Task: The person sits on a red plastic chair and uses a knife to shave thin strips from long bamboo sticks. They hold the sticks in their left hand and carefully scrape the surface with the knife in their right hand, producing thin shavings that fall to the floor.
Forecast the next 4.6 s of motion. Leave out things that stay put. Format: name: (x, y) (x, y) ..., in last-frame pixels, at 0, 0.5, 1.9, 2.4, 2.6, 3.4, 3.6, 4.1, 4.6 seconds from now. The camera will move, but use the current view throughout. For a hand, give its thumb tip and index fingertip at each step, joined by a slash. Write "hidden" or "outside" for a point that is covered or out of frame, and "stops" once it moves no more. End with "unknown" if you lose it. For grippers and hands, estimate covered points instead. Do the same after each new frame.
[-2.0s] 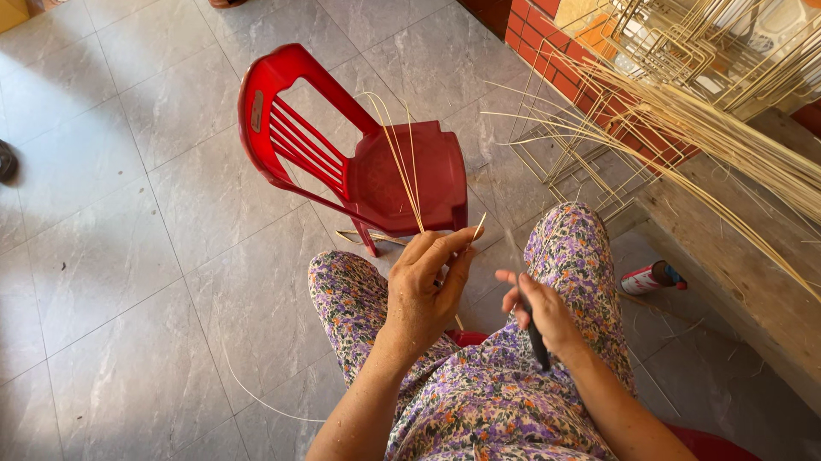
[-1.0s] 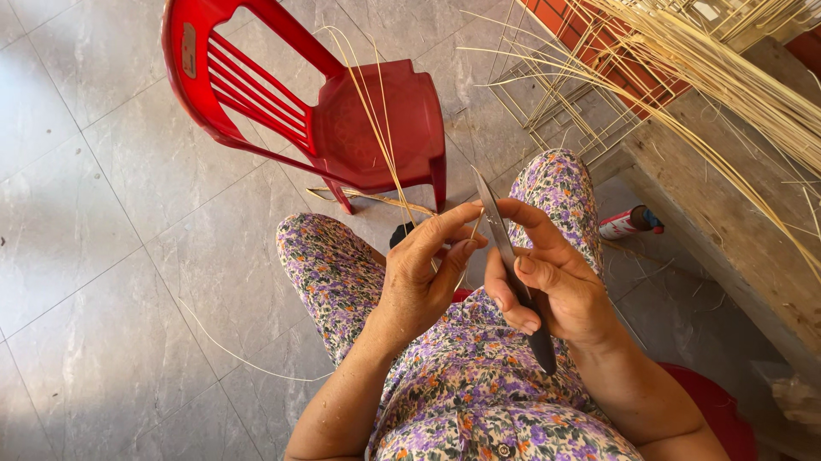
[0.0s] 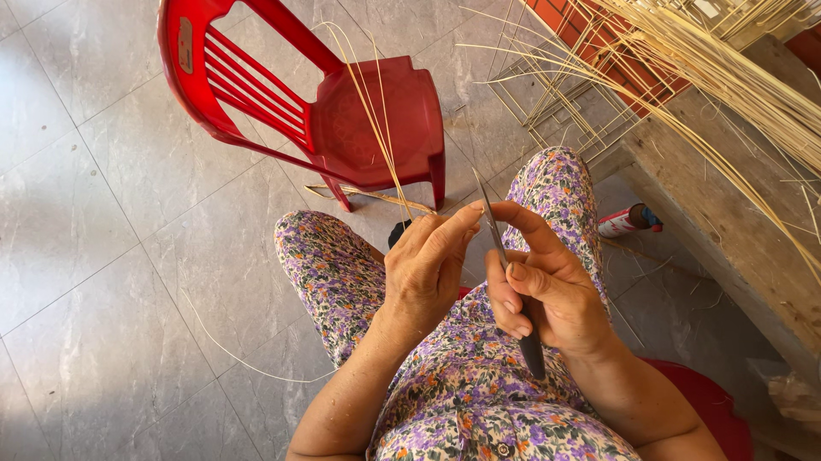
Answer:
black-handled knife: (509, 275) (501, 274) (509, 267) (512, 264) (504, 267) (500, 266) (522, 256) (529, 252) (519, 254)
long thin bamboo strip: (327, 375) (329, 382) (472, 209) (476, 205) (473, 206) (468, 205) (476, 209) stops
right hand: (518, 266)/(491, 208) (509, 266)/(486, 210) (522, 248)/(483, 199) (528, 239)/(488, 195) (516, 244)/(479, 200) (512, 240)/(476, 199) (536, 229)/(497, 184) (541, 223)/(503, 181) (529, 227)/(494, 186)

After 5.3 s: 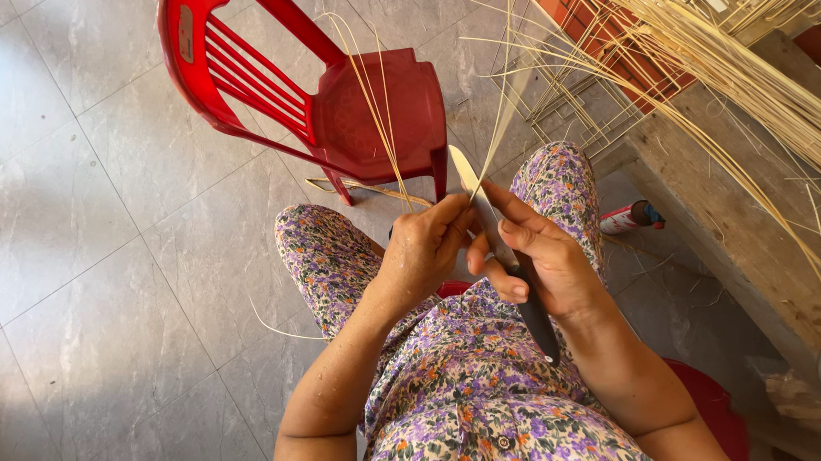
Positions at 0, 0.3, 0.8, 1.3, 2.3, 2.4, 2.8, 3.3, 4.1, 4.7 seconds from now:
black-handled knife: (503, 251) (517, 243) (513, 244) (512, 250) (510, 254) (509, 252) (481, 285) (501, 235) (504, 222) (481, 235)
long thin bamboo strip: (472, 197) (478, 201) (476, 200) (476, 199) (484, 175) (497, 163) (509, 115) (484, 157) (496, 138) (447, 177)
left hand: (471, 215)/(471, 202) (471, 227)/(480, 213) (474, 220)/(482, 202) (476, 218)/(480, 204) (480, 179)/(484, 146) (491, 174)/(493, 163) (505, 127)/(504, 127) (489, 168)/(490, 150) (495, 145)/(499, 137) (495, 116)/(488, 87)
right hand: (510, 222)/(478, 185) (526, 216)/(494, 175) (524, 217)/(491, 174) (521, 224)/(489, 185) (515, 221)/(480, 188) (514, 216)/(482, 187) (452, 244)/(423, 226) (498, 203)/(467, 184) (502, 182)/(473, 165) (472, 202)/(445, 180)

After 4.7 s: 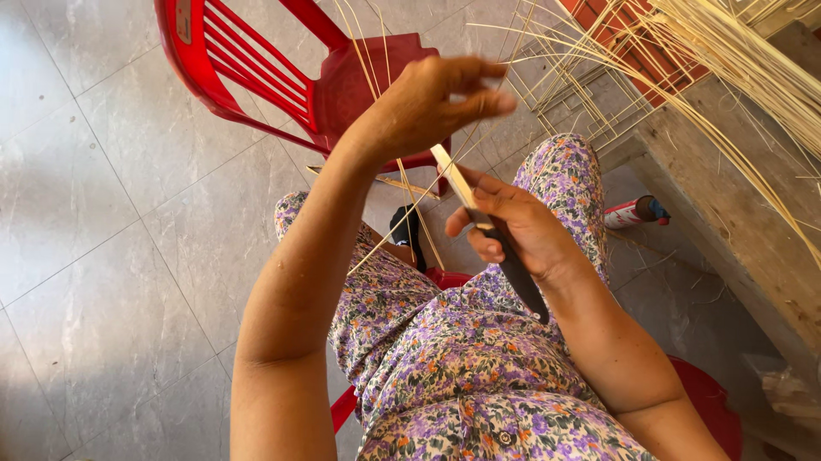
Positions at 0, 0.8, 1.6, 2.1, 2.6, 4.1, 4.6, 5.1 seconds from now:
black-handled knife: (486, 228) (489, 219) (655, 230) (613, 237) (560, 247) (500, 238) stops
long thin bamboo strip: (452, 166) (454, 164) (405, 148) (349, 93) hidden (458, 215) (470, 210) (465, 214)
left hand: (503, 104)/(497, 72) (459, 167)/(459, 178) (401, 153)/(411, 146) (342, 70)/(347, 73) (269, 5)/(258, 14) (445, 235)/(449, 205) (452, 227)/(459, 205) (449, 227)/(453, 211)
right hand: (477, 193)/(450, 170) (484, 186)/(464, 164) (680, 166)/(683, 143) unknown

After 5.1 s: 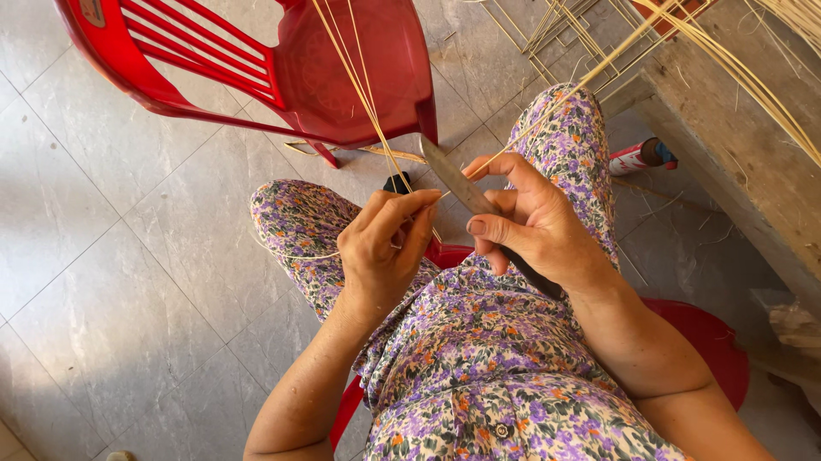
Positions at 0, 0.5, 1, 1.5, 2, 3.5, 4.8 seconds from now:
black-handled knife: (489, 215) (476, 222) (497, 202) (480, 216) (505, 190) (510, 176) (516, 211)
long thin bamboo strip: (446, 193) (452, 209) (460, 206) (454, 206) (459, 203) (465, 193) (472, 184)
left hand: (429, 209)/(432, 191) (440, 218)/(441, 208) (439, 227)/(443, 213) (440, 221)/(444, 213) (433, 229)/(438, 220) (431, 237)/(440, 218) (450, 208)/(460, 187)
right hand: (472, 225)/(466, 178) (463, 228)/(458, 199) (481, 203)/(477, 188) (468, 217)/(465, 194) (492, 187)/(490, 169) (498, 176)/(501, 157) (499, 207)/(485, 153)

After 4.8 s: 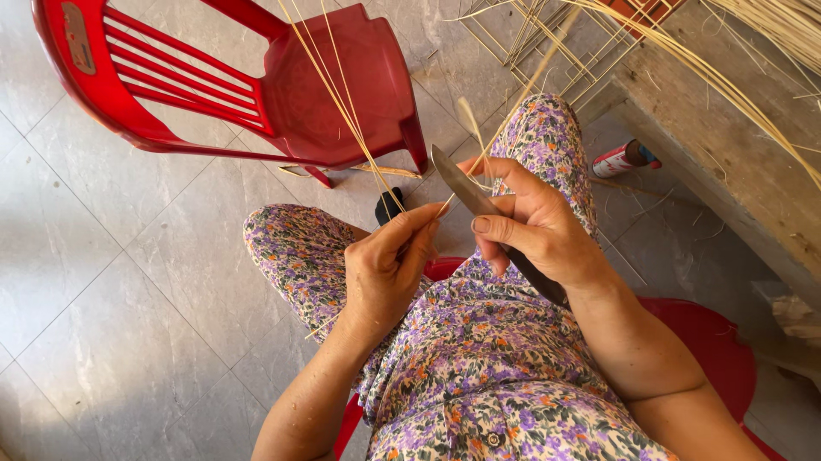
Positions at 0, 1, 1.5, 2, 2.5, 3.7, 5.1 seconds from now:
black-handled knife: (494, 223) (484, 226) (486, 226) (490, 222) (561, 168) (493, 269) (485, 234)
long thin bamboo strip: (450, 200) (445, 211) (446, 214) (446, 216) (465, 203) (425, 182) (451, 212)
left hand: (431, 224)/(439, 203) (423, 237)/(430, 206) (422, 238)/(430, 211) (422, 241)/(432, 225) (399, 260)/(406, 244) (406, 211)/(411, 186) (442, 220)/(450, 210)
right hand: (477, 220)/(461, 169) (472, 223)/(459, 190) (472, 218)/(462, 194) (480, 208)/(464, 194) (554, 149)/(540, 133) (475, 273)/(453, 189) (467, 233)/(455, 184)

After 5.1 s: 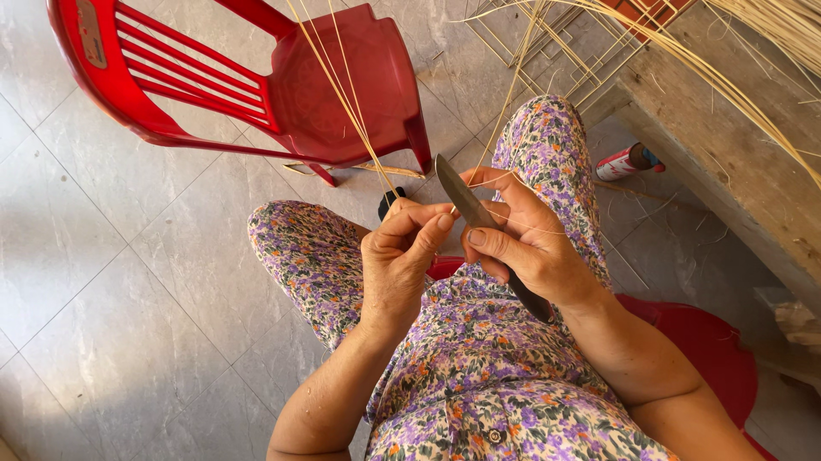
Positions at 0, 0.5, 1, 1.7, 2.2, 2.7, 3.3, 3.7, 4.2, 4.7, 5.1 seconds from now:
black-handled knife: (489, 234) (487, 236) (488, 236) (544, 185) (664, 132) (539, 202) (566, 190) (612, 162) (662, 227) (539, 211) (599, 161)
long thin bamboo strip: (455, 211) (457, 209) (461, 216) (478, 210) (447, 197) (453, 193) (452, 193) (451, 194) (388, 164) (471, 190) (452, 182)
left hand: (446, 220)/(454, 210) (442, 222)/(451, 219) (444, 229)/(455, 229) (433, 240)/(449, 246) (391, 238)/(409, 247) (403, 235)/(417, 237) (401, 237)/(415, 239) (395, 236)/(410, 241) (380, 189)/(393, 176) (461, 213)/(473, 195) (381, 240)/(388, 233)
right hand: (471, 232)/(459, 184) (470, 235)/(458, 187) (471, 236)/(464, 197) (533, 179)/(529, 156) (672, 106)/(682, 39) (524, 189)/(515, 127) (573, 154)/(559, 86) (621, 132)/(637, 75) (659, 191)/(688, 159) (526, 189)/(509, 139) (604, 129)/(593, 79)

